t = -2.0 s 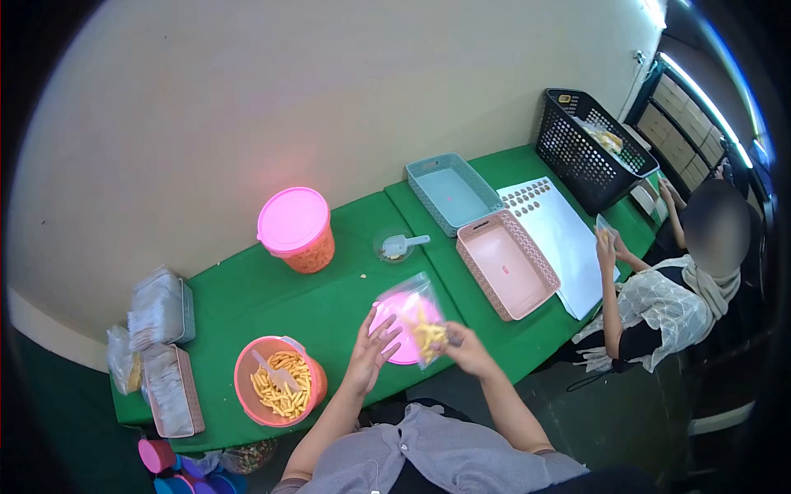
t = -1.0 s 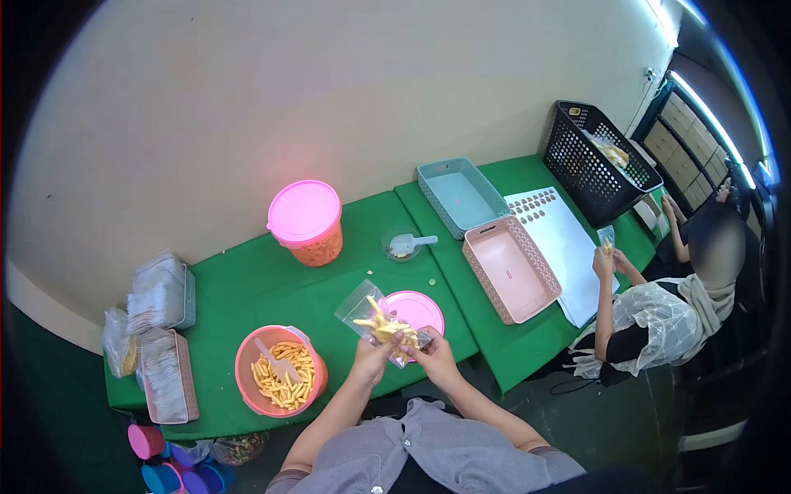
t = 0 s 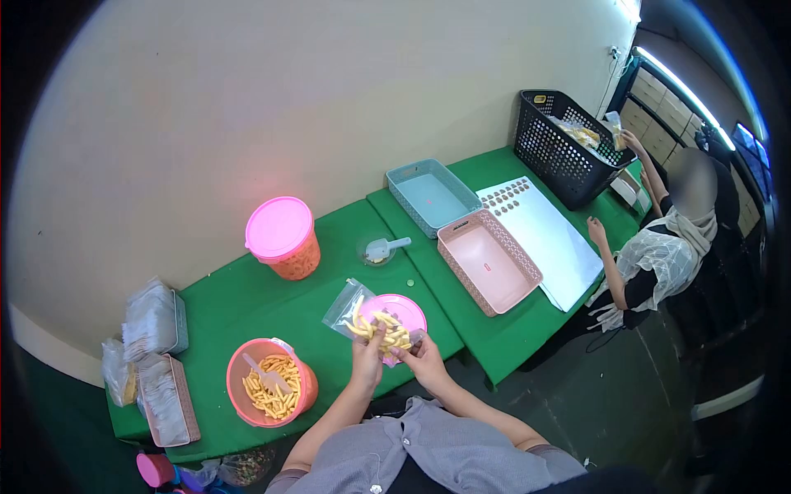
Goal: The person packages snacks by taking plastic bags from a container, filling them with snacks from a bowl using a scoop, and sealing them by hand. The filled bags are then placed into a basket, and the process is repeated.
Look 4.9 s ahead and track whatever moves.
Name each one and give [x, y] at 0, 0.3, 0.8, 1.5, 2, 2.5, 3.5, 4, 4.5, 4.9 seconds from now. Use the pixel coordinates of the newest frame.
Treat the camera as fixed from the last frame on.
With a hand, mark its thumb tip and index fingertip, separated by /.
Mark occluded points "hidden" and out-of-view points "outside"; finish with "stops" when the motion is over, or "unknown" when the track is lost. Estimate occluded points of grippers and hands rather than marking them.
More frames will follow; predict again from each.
clear zip bag of yellow snacks: [368, 322] [384, 323] [391, 321] [474, 256] [427, 259] hidden hidden hidden hidden hidden
orange snack bowl: [271, 383] [271, 383] [271, 383] [271, 383] [273, 378] [272, 339] stops
clear zip bag: hidden hidden hidden hidden hidden hidden hidden [134, 405] [148, 408] [161, 376]
small bunch of empty clear bags: hidden hidden hidden hidden hidden hidden hidden [137, 410] [155, 412] [149, 408]
left hand: [383, 324]/[384, 317] [370, 317]/[377, 307] [368, 312]/[366, 304] [238, 351]/[228, 342] [225, 384]/[221, 376] [210, 352]/[211, 345] [160, 419]/[155, 412] [126, 412]/[127, 414] [135, 411]/[136, 411] [154, 378]/[161, 372]
right hand: [394, 351]/[399, 335] [407, 349]/[409, 337] [425, 326]/[414, 332] [487, 266]/[498, 263] [294, 350]/[299, 336] [288, 313]/[295, 312] [227, 314]/[227, 303] [238, 309]/[239, 300] [237, 310]/[238, 300] [176, 370]/[179, 366]

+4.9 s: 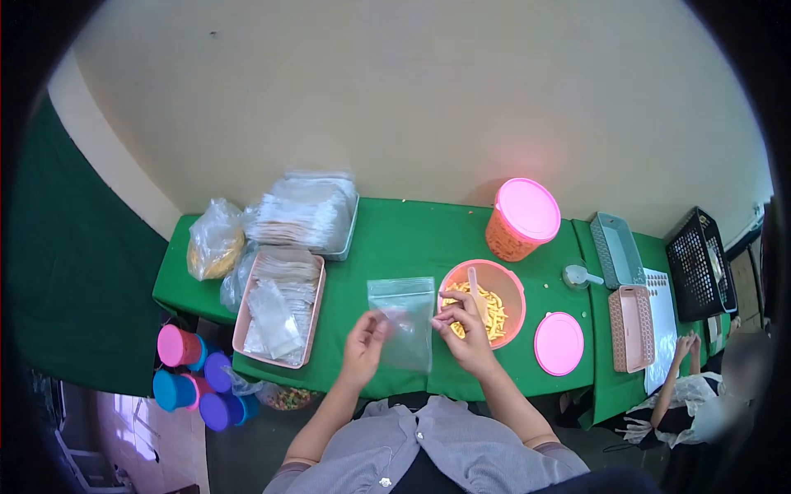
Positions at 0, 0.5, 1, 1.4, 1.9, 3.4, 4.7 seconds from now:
long translucent plastic scoop: [476, 296] [476, 296] [476, 296] [476, 296] [476, 296] [487, 301] [470, 317]
clear zip bag: [400, 322] [414, 347] [411, 343] [398, 336] [405, 340] [396, 333] [428, 328]
left hand: [390, 323]/[396, 315] [417, 339]/[402, 316] [412, 349]/[406, 335] [436, 357]/[431, 329] [417, 340]/[401, 318] [411, 333]/[397, 311] [448, 330]/[430, 313]
right hand: [435, 326]/[436, 320] [432, 346]/[429, 339] [425, 347]/[431, 330] [425, 350]/[427, 347] [413, 369]/[427, 305] [496, 301]/[496, 301] [470, 314]/[472, 320]

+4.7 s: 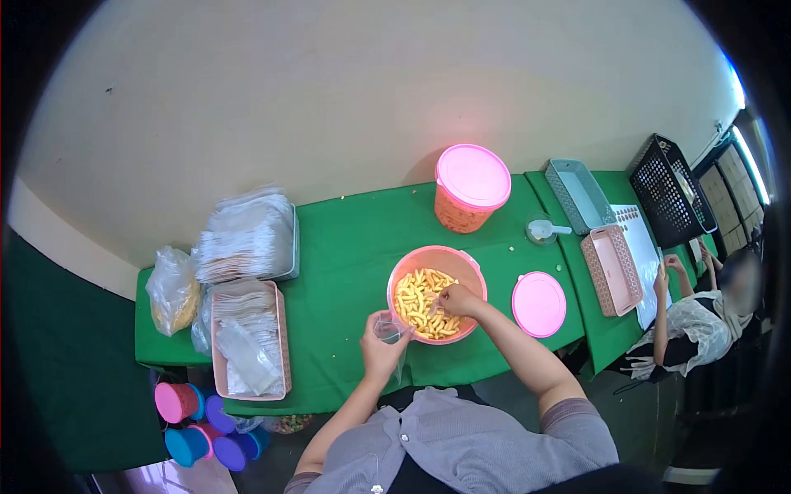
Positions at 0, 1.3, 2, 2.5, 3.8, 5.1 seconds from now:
long translucent plastic scoop: [436, 304] [434, 292] [456, 288] [482, 277] [420, 281] [425, 283]
clear zip bag: [392, 332] [392, 337] [392, 333] [430, 311] [393, 335] [394, 336]
left hand: [412, 329]/[390, 316] [414, 333]/[392, 320] [412, 331]/[385, 315] [453, 317]/[433, 287] [412, 328]/[384, 319] [413, 330]/[386, 325]
right hand: [436, 302]/[440, 306] [442, 280]/[435, 283] [485, 271]/[480, 273] [519, 254]/[511, 254] [424, 286]/[417, 288] [437, 271]/[431, 273]

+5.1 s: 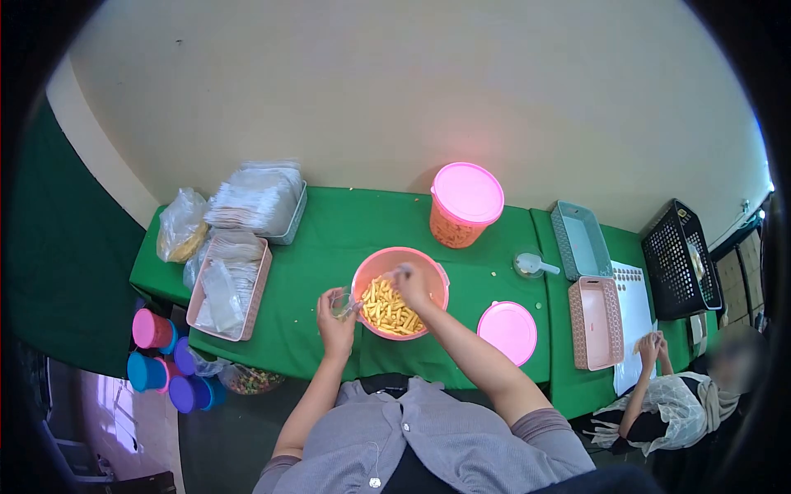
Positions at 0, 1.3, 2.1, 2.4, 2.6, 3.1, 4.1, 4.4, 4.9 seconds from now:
long translucent plastic scoop: [393, 275] [382, 285] [387, 290] [406, 282] [414, 284] [462, 263] hidden hidden hidden
clear zip bag: [342, 305] [342, 313] [341, 311] [320, 311] [314, 290] [403, 290] [393, 286] [411, 306] [418, 321]
left hand: [361, 306]/[339, 293] [359, 312]/[338, 297] [360, 311]/[337, 298] [343, 305]/[312, 293] [331, 282]/[293, 269] [420, 297]/[405, 269] [367, 261]/[387, 251] [395, 285]/[394, 276] [409, 302]/[412, 296]
right hand: [406, 267]/[401, 267] [381, 277]/[381, 284] [405, 270]/[402, 275] [427, 267]/[422, 271] [442, 266]/[436, 269] [497, 250]/[489, 255] [428, 272]/[436, 254] [425, 277]/[429, 265] [430, 299]/[425, 299]

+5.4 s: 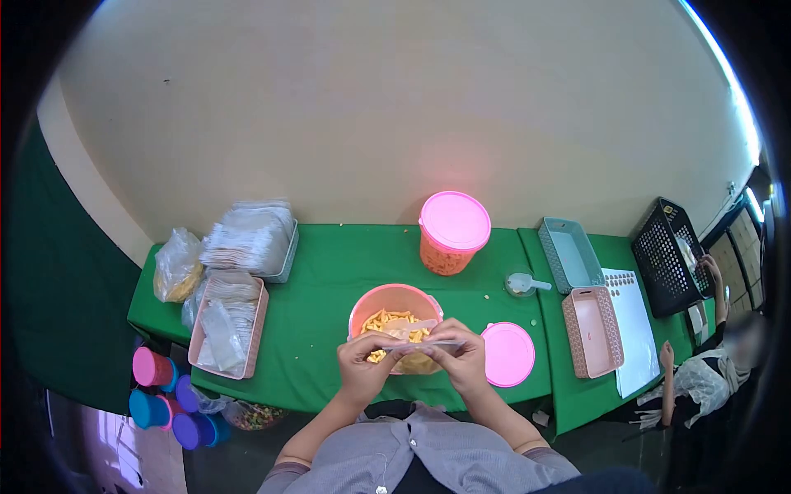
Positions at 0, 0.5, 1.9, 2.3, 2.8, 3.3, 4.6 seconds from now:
clear zip bag: [414, 356] [411, 368] [414, 335] [408, 342] [402, 347] [397, 330] [394, 323]
left hand: [406, 347]/[401, 343] [401, 349]/[395, 346] [381, 327]/[377, 310] [404, 344]/[410, 333] [373, 331]/[391, 330] [396, 338]/[384, 319] [400, 330]/[398, 321]
right hand: [426, 347]/[425, 341] [416, 354]/[415, 348] [431, 328]/[425, 315] [418, 326]/[433, 304] [427, 322]/[400, 327] [406, 358]/[407, 335] [417, 344]/[415, 333]

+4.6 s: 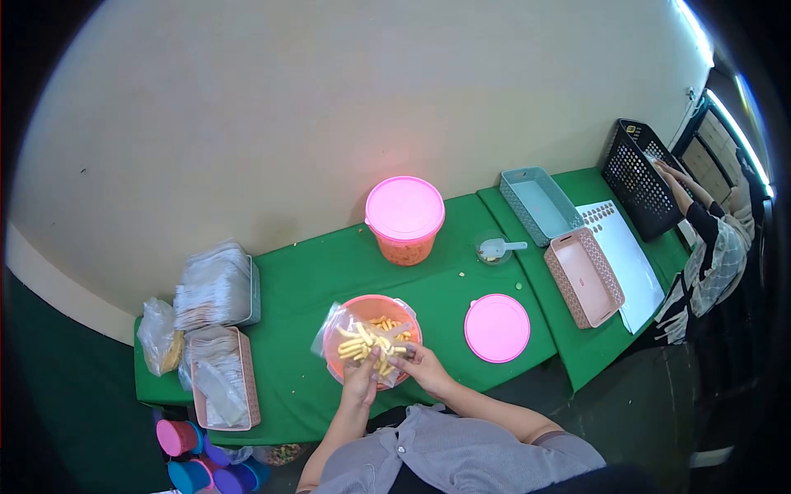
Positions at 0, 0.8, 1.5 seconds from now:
clear zip bag: [362, 345] [419, 304] [579, 273]
left hand: [371, 349]/[368, 338] [359, 336]/[362, 323] [217, 396]/[199, 394]
right hand: [392, 359]/[388, 347] [451, 332]/[453, 321] [545, 281]/[548, 273]

